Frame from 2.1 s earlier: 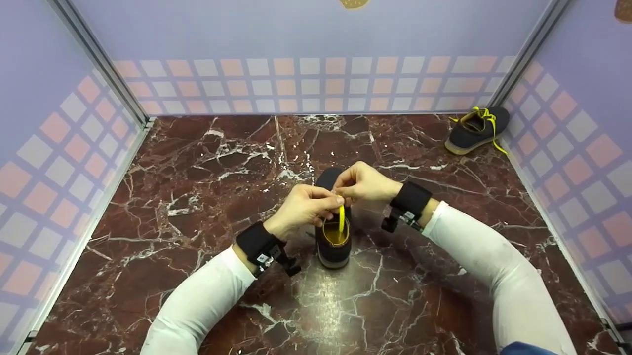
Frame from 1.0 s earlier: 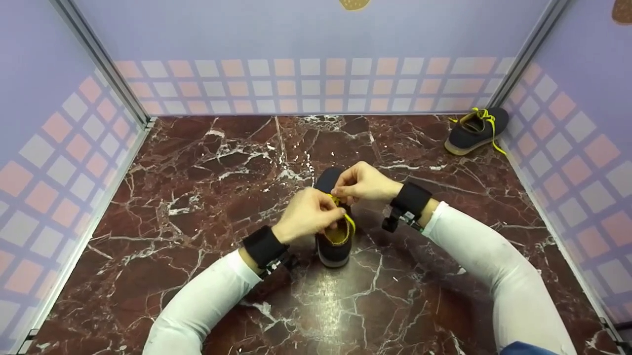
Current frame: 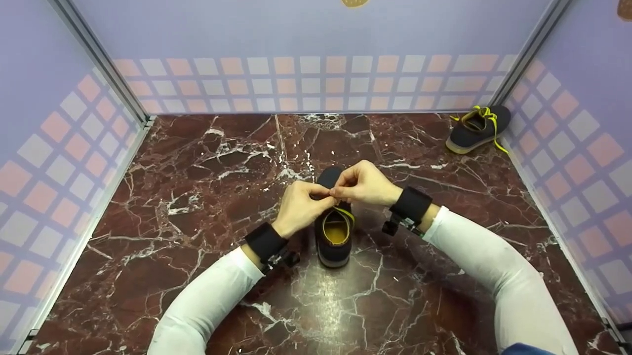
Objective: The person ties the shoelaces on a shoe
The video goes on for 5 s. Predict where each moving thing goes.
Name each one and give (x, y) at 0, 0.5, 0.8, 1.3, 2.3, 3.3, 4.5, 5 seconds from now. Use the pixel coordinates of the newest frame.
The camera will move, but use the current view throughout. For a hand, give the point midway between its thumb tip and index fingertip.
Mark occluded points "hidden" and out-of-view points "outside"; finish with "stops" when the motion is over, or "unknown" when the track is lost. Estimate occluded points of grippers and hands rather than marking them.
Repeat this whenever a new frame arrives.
right hand: (330, 191) (334, 203) (334, 202) (337, 200) (331, 198) (332, 195) stops

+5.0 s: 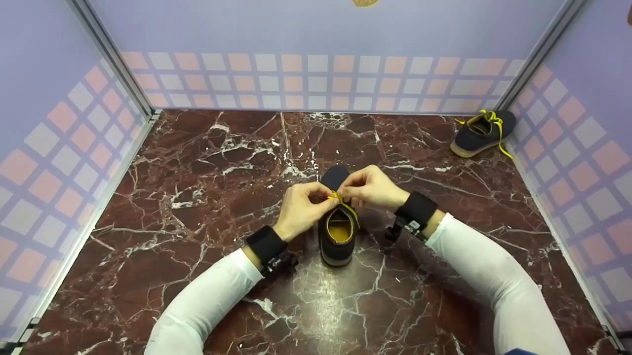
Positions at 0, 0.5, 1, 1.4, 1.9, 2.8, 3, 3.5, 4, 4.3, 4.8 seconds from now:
dark shoe with yellow laces: (338, 217) (338, 216) (337, 216) (337, 212) (338, 212) (333, 207) (327, 203) (312, 188) (298, 173) (294, 169) (291, 166)
left hand: (332, 195) (332, 194) (327, 195) (321, 197) (321, 190) (318, 179) (311, 174) (296, 159) (284, 146) (279, 140) (278, 140)
right hand: (336, 191) (334, 190) (342, 187) (352, 191) (348, 190) (340, 178) (335, 173) (320, 156) (299, 141) (292, 137) (289, 138)

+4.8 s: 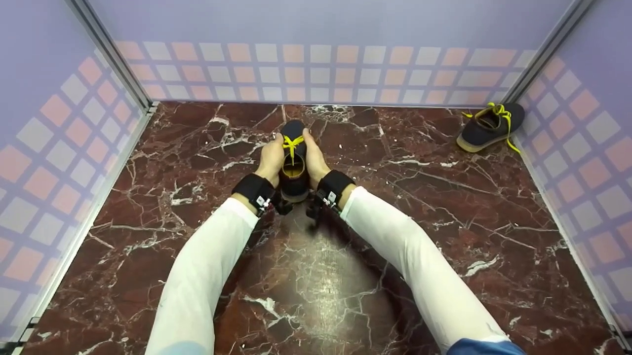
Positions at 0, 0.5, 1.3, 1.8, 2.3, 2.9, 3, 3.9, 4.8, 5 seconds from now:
left hand: (279, 134) (280, 130) (291, 130) (322, 155) (341, 198) (343, 215) stops
right hand: (291, 132) (295, 130) (309, 127) (334, 120) (371, 125) (427, 123) (438, 123) (467, 129) (462, 130) (459, 127)

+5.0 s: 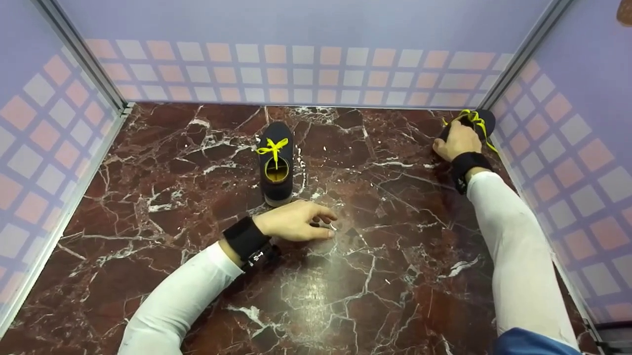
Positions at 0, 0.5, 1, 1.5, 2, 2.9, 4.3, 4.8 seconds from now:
dark shoe with yellow laces: (466, 132) (450, 130) (416, 135) (383, 155) (351, 190) (349, 205) stops
left hand: (331, 223) (332, 223) (333, 221) (334, 216) (329, 200) (326, 190) (326, 179) (337, 161)
right hand: (441, 129) (423, 128) (396, 140) (366, 162) (342, 205) (338, 234) (359, 181) (363, 158)

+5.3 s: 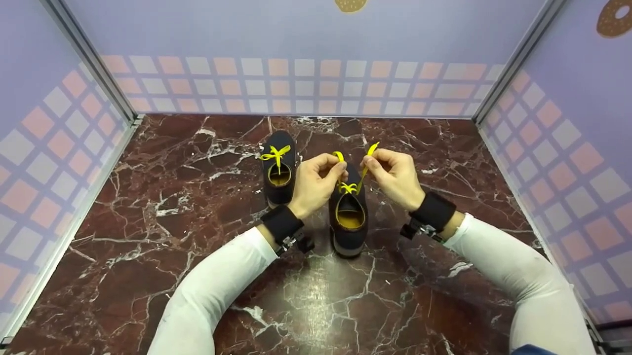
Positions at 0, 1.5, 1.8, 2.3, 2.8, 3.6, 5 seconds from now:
left hand: (342, 163) (356, 173) (351, 171) (351, 162) (350, 161) (351, 162) (332, 152)
right hand: (360, 159) (347, 149) (348, 150) (360, 164) (355, 184) (345, 175) (361, 143)

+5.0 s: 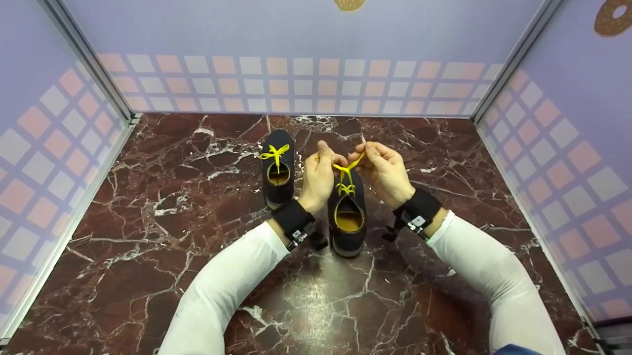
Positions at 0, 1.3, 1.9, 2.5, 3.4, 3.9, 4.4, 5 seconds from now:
left hand: (331, 150) (331, 181) (338, 195) (333, 197) (344, 192) (347, 186) stops
right hand: (360, 142) (366, 189) (358, 192) (358, 191) (357, 192) (357, 192) (359, 192) (366, 201)

